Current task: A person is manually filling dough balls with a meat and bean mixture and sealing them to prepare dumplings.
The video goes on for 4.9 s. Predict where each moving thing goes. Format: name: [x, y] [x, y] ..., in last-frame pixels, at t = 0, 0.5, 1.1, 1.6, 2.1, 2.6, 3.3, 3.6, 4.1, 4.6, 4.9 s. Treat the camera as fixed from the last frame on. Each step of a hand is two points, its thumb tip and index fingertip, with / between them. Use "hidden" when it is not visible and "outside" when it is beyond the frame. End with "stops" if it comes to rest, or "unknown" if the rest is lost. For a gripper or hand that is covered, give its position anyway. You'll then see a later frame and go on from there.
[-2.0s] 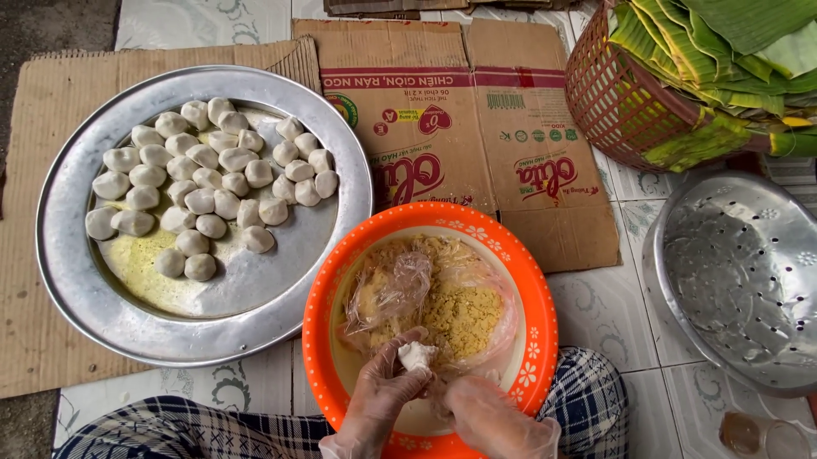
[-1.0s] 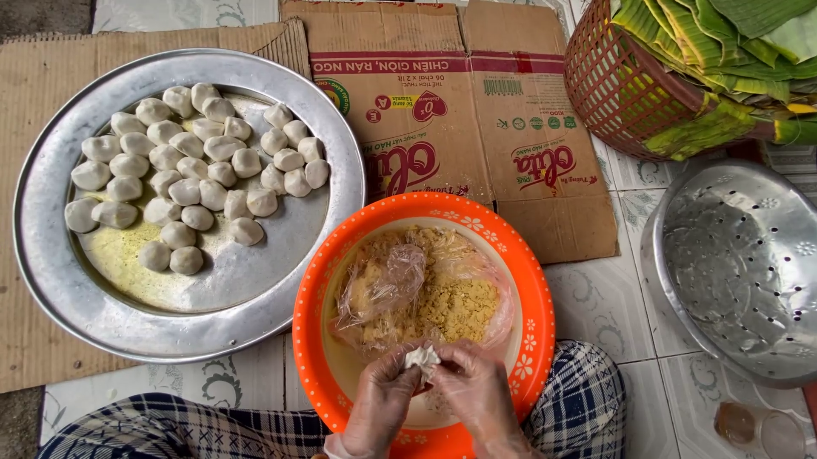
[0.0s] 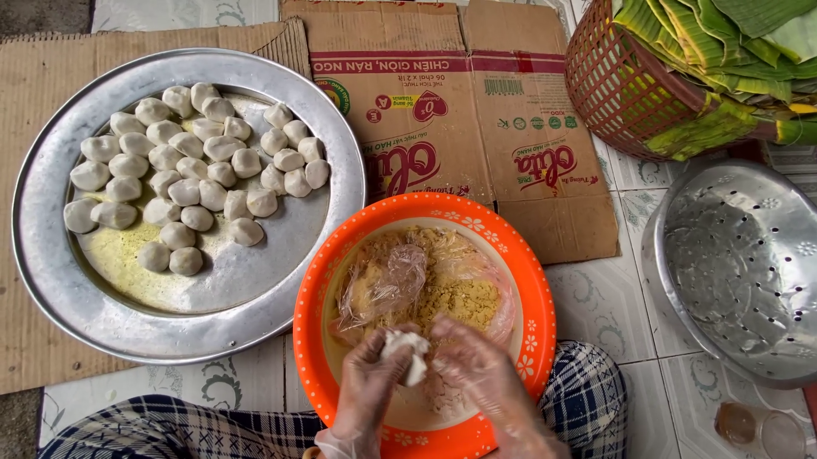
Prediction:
white dough ball: [406, 353] [394, 344] [389, 338] [398, 326] [395, 332] [414, 349] [400, 333] [403, 338] [412, 349] [377, 329] [414, 354]
left hand: [409, 349]/[410, 328] [403, 350]/[401, 332] [389, 338]/[388, 328] [389, 333]/[395, 315] [378, 329]/[391, 310] [408, 350]/[420, 331] [403, 345]/[399, 310] [409, 353]/[406, 315] [411, 340]/[419, 324] [383, 330]/[380, 313] [418, 359]/[422, 338]
right hand: [443, 363]/[446, 315] [440, 305]/[443, 316] [447, 302]/[457, 309] [453, 341]/[452, 339] [458, 413]/[465, 412] [425, 359]/[429, 354] [452, 418]/[451, 409] [458, 420]/[458, 424] [423, 359]/[429, 346] [447, 325]/[442, 291] [432, 335]/[424, 309]

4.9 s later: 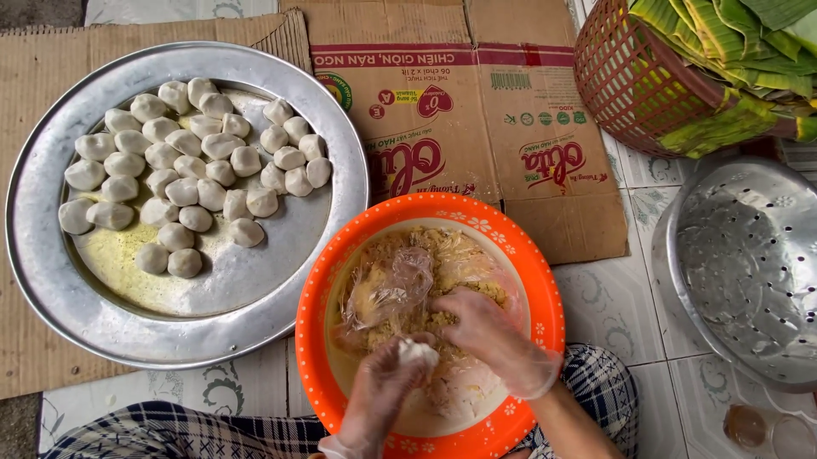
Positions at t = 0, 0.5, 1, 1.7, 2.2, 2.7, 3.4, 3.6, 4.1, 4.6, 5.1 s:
white dough ball: [416, 356] [392, 338] [400, 347] [402, 345] [404, 346] [409, 346] [413, 348] [413, 347] [410, 344] [421, 334] [435, 335]
lump of yellow filling: hidden hidden hidden [466, 317] [462, 311] [450, 307] [422, 340] [418, 339] [409, 337] [428, 334] hidden
left hand: [420, 360]/[425, 339] [393, 347]/[377, 321] [400, 346]/[404, 327] [400, 342]/[404, 325] [401, 345]/[406, 327] [411, 350]/[410, 314] [408, 346]/[415, 324] [404, 333]/[415, 322] [389, 324]/[411, 312] [409, 340]/[422, 313] [422, 334]/[441, 307]
right hand: [435, 336]/[426, 309] [462, 359]/[450, 344] [453, 320]/[448, 320] [459, 332]/[452, 307] [463, 299]/[458, 291] [454, 330]/[461, 301] [428, 353]/[417, 322] [437, 352]/[427, 323] [452, 339]/[454, 315] [421, 355]/[427, 308] [433, 355]/[433, 326]

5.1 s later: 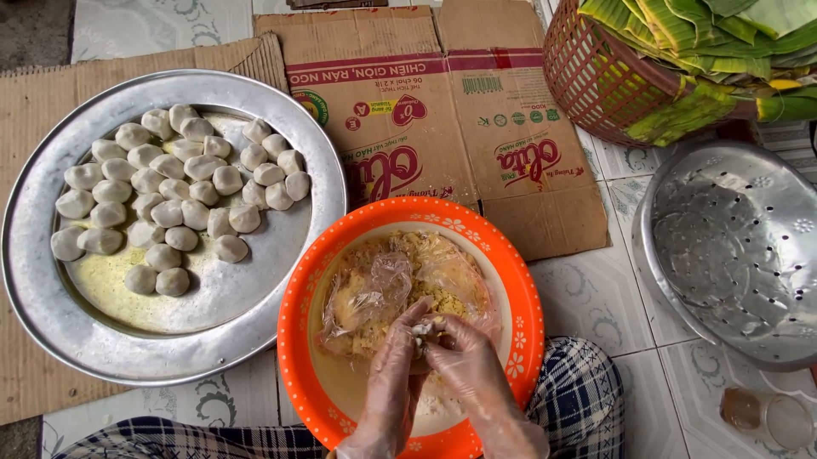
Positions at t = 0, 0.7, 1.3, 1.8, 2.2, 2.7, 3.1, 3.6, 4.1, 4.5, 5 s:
white dough ball: [423, 334] [416, 342] [422, 349] [407, 352] [394, 353] [387, 351] [450, 350] [451, 359] [452, 369] [417, 376] [420, 369]
left hand: [405, 333]/[427, 306] [405, 336]/[410, 328] [410, 358]/[420, 329] [410, 349]/[421, 328] [372, 335]/[397, 329] [370, 338]/[392, 320] [368, 373]/[394, 336] [429, 327]/[413, 275] [391, 318]/[390, 262] [439, 348]/[408, 315] [448, 349]/[413, 298]
right hand: [424, 354]/[422, 326] [422, 355]/[423, 342] [422, 372]/[421, 332] [424, 371]/[419, 349] [428, 360]/[430, 334] [445, 417]/[431, 394] [461, 323]/[435, 334] [435, 347]/[402, 336] [463, 323]/[446, 357] [442, 364]/[392, 328] [448, 338]/[429, 294]

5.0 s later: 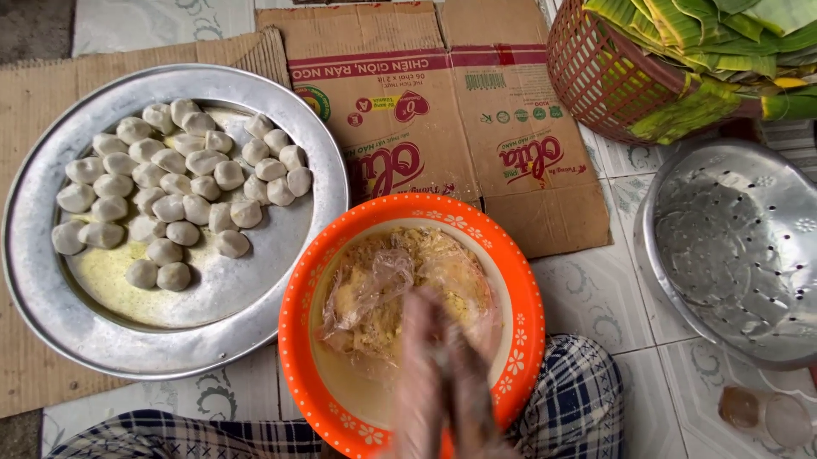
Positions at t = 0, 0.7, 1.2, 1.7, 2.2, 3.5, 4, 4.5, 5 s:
white dough ball: [413, 367] [419, 365] [401, 381] [415, 381] [424, 387] [193, 304] [173, 244] stops
left hand: [447, 348]/[413, 297] [405, 362]/[416, 338] [399, 369]/[418, 323] [404, 366]/[421, 342] [426, 379]/[437, 343] [186, 287]/[184, 268] [411, 366]/[427, 334] [408, 328]/[408, 327] [418, 349]/[417, 338]
right hand: [447, 337]/[429, 294] [434, 372]/[429, 351] [422, 394]/[424, 337] [433, 389]/[428, 348] [444, 389]/[445, 370] [448, 397]/[433, 361] [454, 326]/[450, 325] [418, 422]/[410, 406] [452, 423]/[446, 416]

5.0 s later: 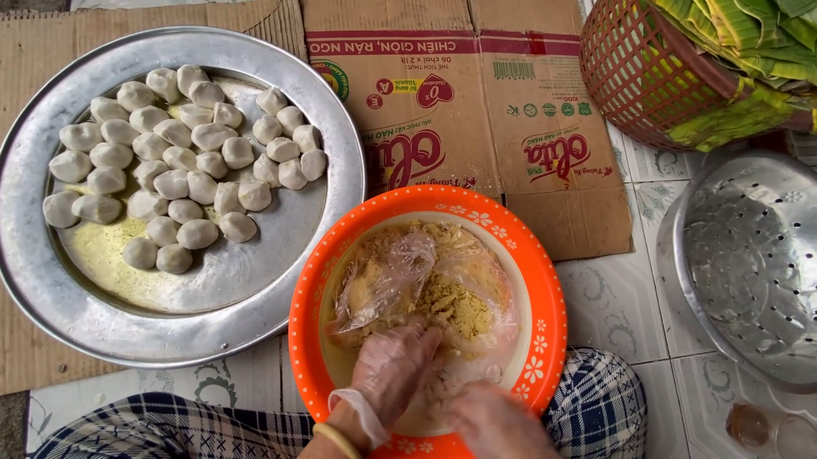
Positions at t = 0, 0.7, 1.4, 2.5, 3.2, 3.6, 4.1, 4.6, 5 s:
plastic bag of yellow filling: [423, 286] [417, 278] [417, 278] [416, 269] [416, 269] [415, 268] [416, 270] [422, 278] [428, 284]
left hand: [425, 343]/[424, 333] [426, 332]/[423, 335] [403, 296]/[403, 299] [404, 298]/[406, 296] [401, 297]/[404, 292] [408, 296]/[410, 295] [436, 321]/[436, 319] [430, 366]/[428, 363] [428, 379]/[427, 365]
right hand: [455, 419]/[448, 411] [466, 432]/[459, 407] [420, 384]/[424, 377] [384, 346]/[382, 301] [405, 382]/[409, 362] [409, 398]/[399, 383] [456, 393]/[445, 349] [467, 383]/[467, 381] [474, 388]/[465, 377]

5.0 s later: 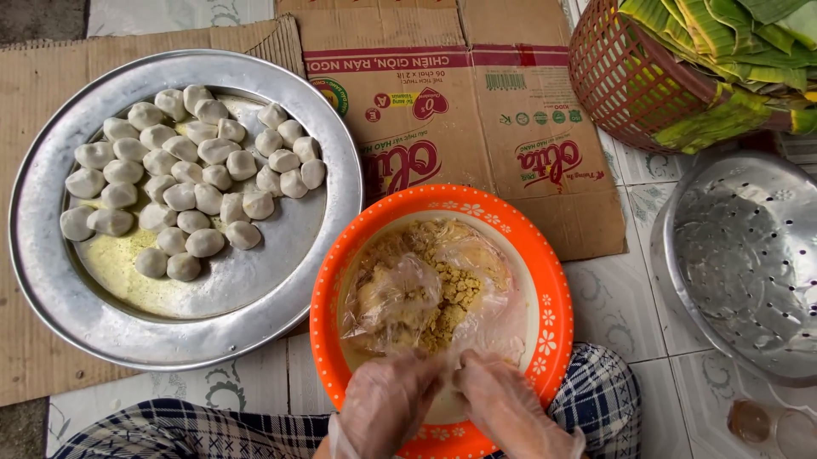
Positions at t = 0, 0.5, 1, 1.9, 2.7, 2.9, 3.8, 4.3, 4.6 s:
white dough piece: hidden hidden [454, 382] [494, 369] [454, 354] [450, 356] [448, 369] [419, 349] [453, 394]
left hand: [431, 382]/[430, 368] [406, 381]/[420, 371] [434, 400]/[447, 376] [468, 383]/[476, 365] [462, 361]/[446, 336] [459, 362]/[453, 338] [448, 358]/[452, 351] [432, 360]/[429, 343] [461, 400]/[469, 388]
right hand: [477, 392]/[468, 381] [463, 383]/[472, 379] [460, 404]/[469, 397] [510, 391]/[503, 348] [469, 389]/[470, 345] [474, 385]/[471, 357] [466, 376]/[460, 350] [490, 376]/[487, 353] [461, 333]/[442, 300]

